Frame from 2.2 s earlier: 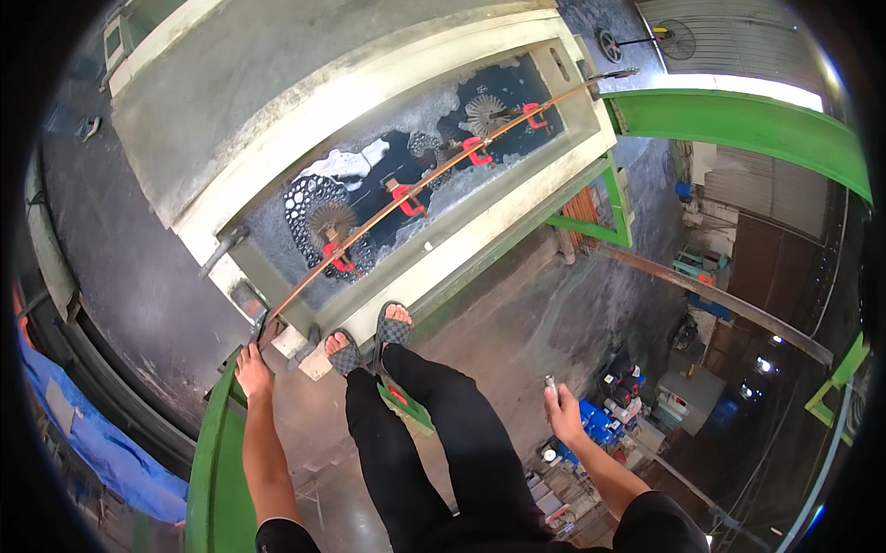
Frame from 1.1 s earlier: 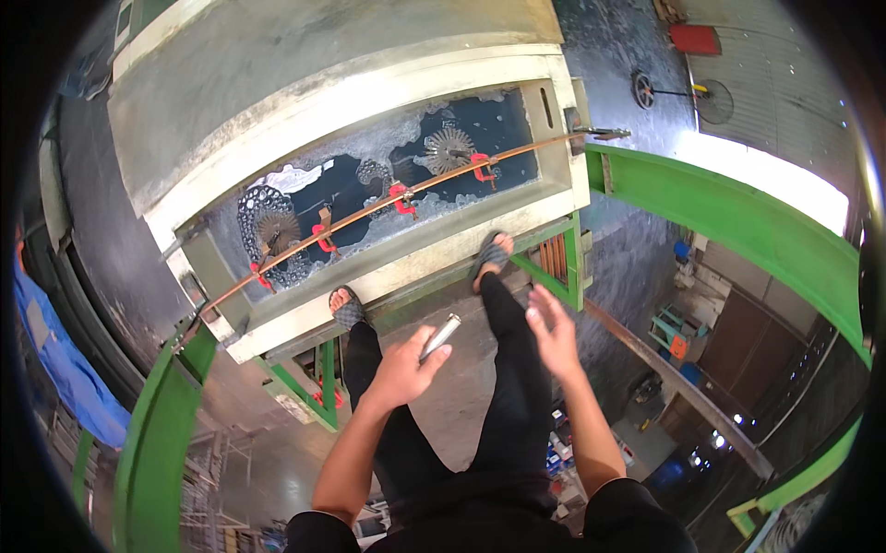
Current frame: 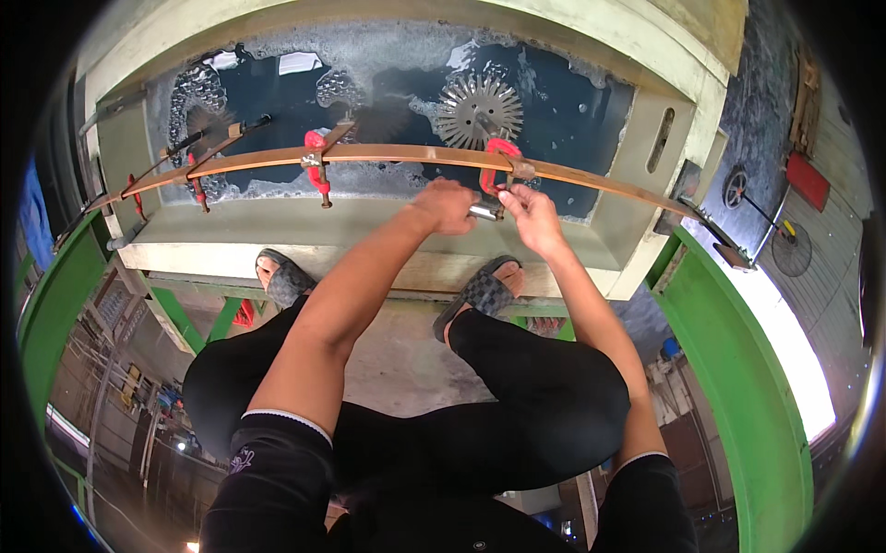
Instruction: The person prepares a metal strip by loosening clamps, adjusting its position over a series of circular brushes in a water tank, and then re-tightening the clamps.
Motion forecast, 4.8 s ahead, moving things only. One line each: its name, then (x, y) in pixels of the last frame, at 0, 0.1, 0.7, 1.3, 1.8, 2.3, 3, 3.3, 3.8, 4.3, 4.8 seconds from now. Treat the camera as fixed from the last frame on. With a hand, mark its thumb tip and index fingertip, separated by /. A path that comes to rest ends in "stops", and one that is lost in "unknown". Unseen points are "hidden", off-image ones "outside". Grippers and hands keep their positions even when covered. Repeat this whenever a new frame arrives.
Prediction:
silver socket wrench: (479, 210) (480, 209) (477, 214) (486, 213) (489, 214) (480, 218) (483, 213) (486, 212) (484, 213) (458, 204) (484, 211)
left hand: (471, 220)/(469, 207) (477, 223)/(472, 208) (481, 222)/(477, 204) (494, 225)/(487, 206) (500, 228)/(473, 221) (470, 229)/(461, 216) (476, 213)/(473, 206) (480, 213)/(486, 203) (498, 230)/(468, 206) (464, 219)/(431, 206) (477, 214)/(480, 203)

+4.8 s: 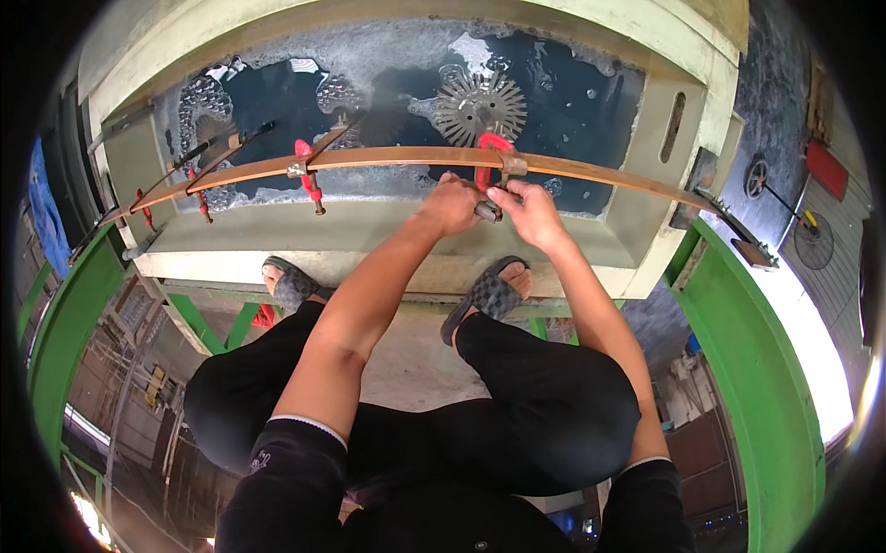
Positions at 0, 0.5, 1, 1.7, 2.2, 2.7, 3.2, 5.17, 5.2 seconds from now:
silver socket wrench: (486, 210) (489, 210) (490, 214) (491, 213) (492, 213) (509, 219) (512, 232) (500, 211) (499, 211)
left hand: (479, 213)/(482, 201) (478, 210)/(474, 195) (486, 212)/(486, 209) (498, 205)/(493, 207) (496, 197)/(487, 196) (531, 198)/(534, 185) (527, 231)/(532, 234) (503, 209)/(501, 205) (503, 211)/(500, 207)

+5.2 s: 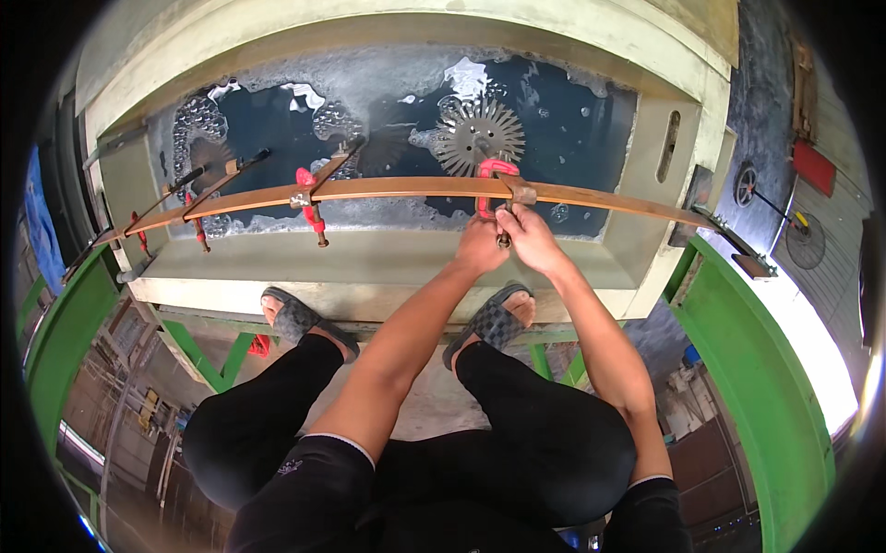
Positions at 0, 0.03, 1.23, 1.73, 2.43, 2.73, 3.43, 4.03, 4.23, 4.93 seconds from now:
silver socket wrench: (501, 239) (500, 239) (389, 244) (389, 230) (324, 247) (336, 239) (338, 236) (379, 235) (372, 247) (337, 235)
red C-clamp: (489, 188) (488, 188) (510, 217) (496, 207) (508, 211) stops
left hand: (504, 237)/(502, 233) (504, 240)/(501, 235) (416, 217)/(421, 233) (422, 211)/(426, 231) (320, 259)/(313, 252) (325, 261)/(320, 251) (330, 242)/(327, 231) (395, 207)/(400, 201) (387, 229)/(400, 227) (312, 256)/(323, 240)
right hand: (495, 212)/(498, 225) (496, 212)/(498, 226) (506, 222)/(498, 246) (515, 206)/(479, 211) (331, 233)/(347, 228) (325, 219)/(336, 230) (322, 224)/(339, 227) (337, 219)/(359, 223) (330, 223)/(356, 225) (329, 213)/(345, 216)

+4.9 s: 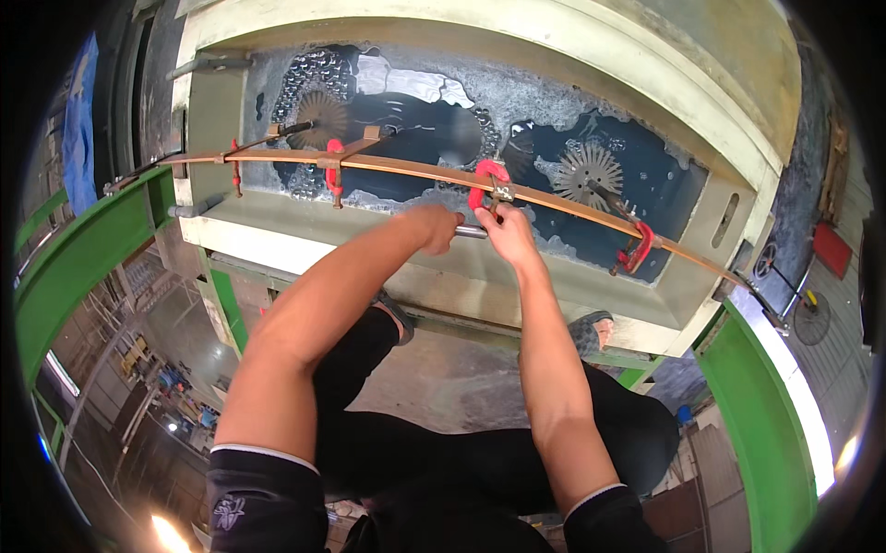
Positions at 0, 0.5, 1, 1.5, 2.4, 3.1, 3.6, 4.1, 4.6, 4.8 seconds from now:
silver socket wrench: (467, 231) (424, 233) (352, 264) (335, 285) (266, 226) (335, 219) (346, 212) stops
red C-clamp: (482, 184) (480, 188) (440, 189) (471, 200) (479, 199) stops
left hand: (440, 244)/(448, 232) (409, 223)/(411, 218) (347, 272)/(353, 253) (331, 291)/(333, 268) (255, 242)/(251, 223) (327, 226)/(327, 216) (330, 230)/(328, 224) (334, 234)/(335, 227) (336, 233)/(338, 226) (338, 223)/(340, 214)
right hand: (478, 209)/(484, 216) (482, 209)/(483, 217) (446, 201)/(453, 209) (473, 212)/(464, 229) (412, 244)/(413, 251) (349, 190)/(353, 194) (347, 193)/(354, 202) (343, 198)/(351, 205) (340, 194)/(351, 199) (348, 192)/(359, 200)

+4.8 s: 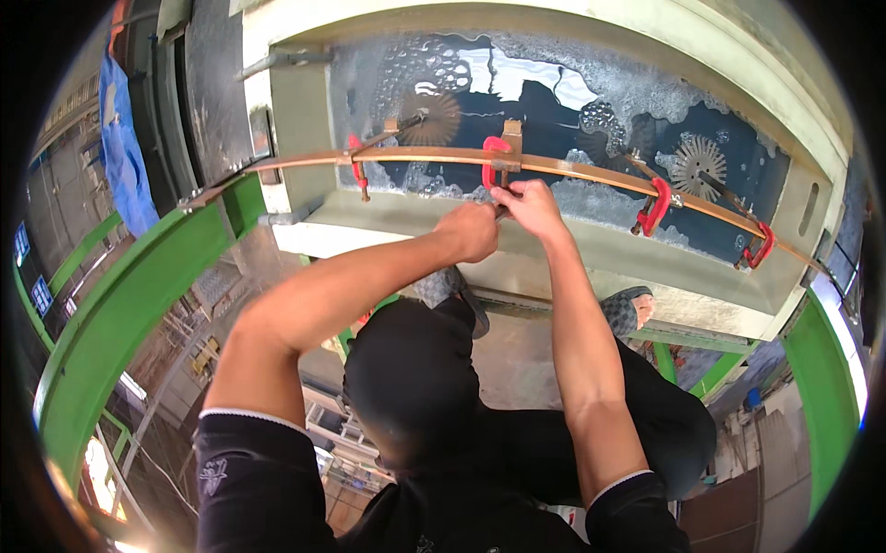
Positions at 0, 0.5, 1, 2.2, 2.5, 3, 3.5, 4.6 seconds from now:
silver socket wrench: (497, 212) (468, 226) (489, 207) (499, 204) (510, 210) (513, 217) (533, 228) (451, 182)
left hand: (488, 225)/(484, 213) (470, 236)/(469, 222) (484, 218)/(468, 205) (504, 202)/(497, 194) (526, 212)/(531, 197) (534, 214)/(538, 200) (542, 210)/(554, 203) (472, 183)/(477, 179)

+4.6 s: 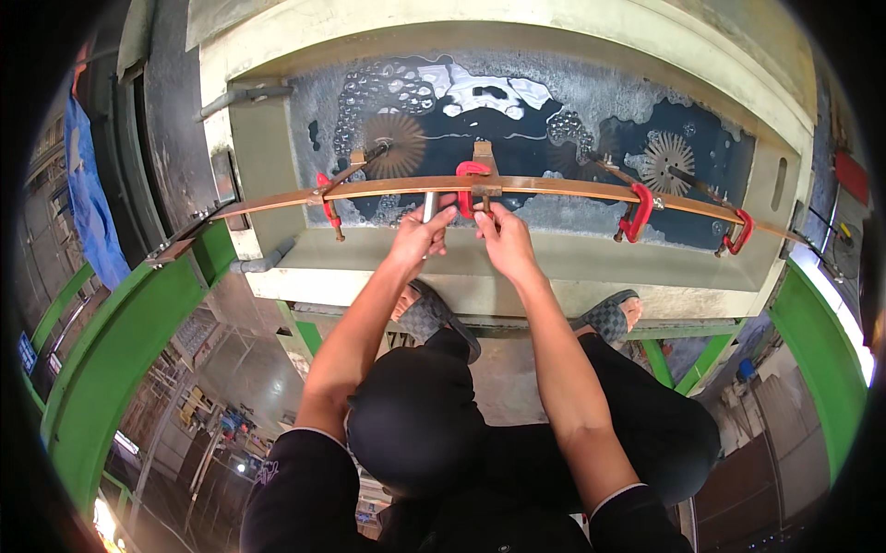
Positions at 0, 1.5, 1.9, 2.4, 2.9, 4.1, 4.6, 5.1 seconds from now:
silver socket wrench: (429, 210) (473, 216) (442, 215) (404, 185) (308, 278) (350, 237) (342, 240) (353, 238)
left hand: (452, 209)/(455, 205) (486, 224)/(471, 213) (470, 222)/(453, 208) (432, 180)/(413, 188) (317, 294)/(309, 282) (351, 260)/(342, 248) (330, 253)/(332, 240) (338, 251)/(332, 243)
right hand: (476, 215)/(478, 219) (500, 220)/(494, 212) (671, 204)/(672, 202) (629, 150)/(640, 138) (419, 261)/(414, 247) (340, 219)/(355, 225) (335, 224)/(353, 222) (339, 221)/(361, 223)

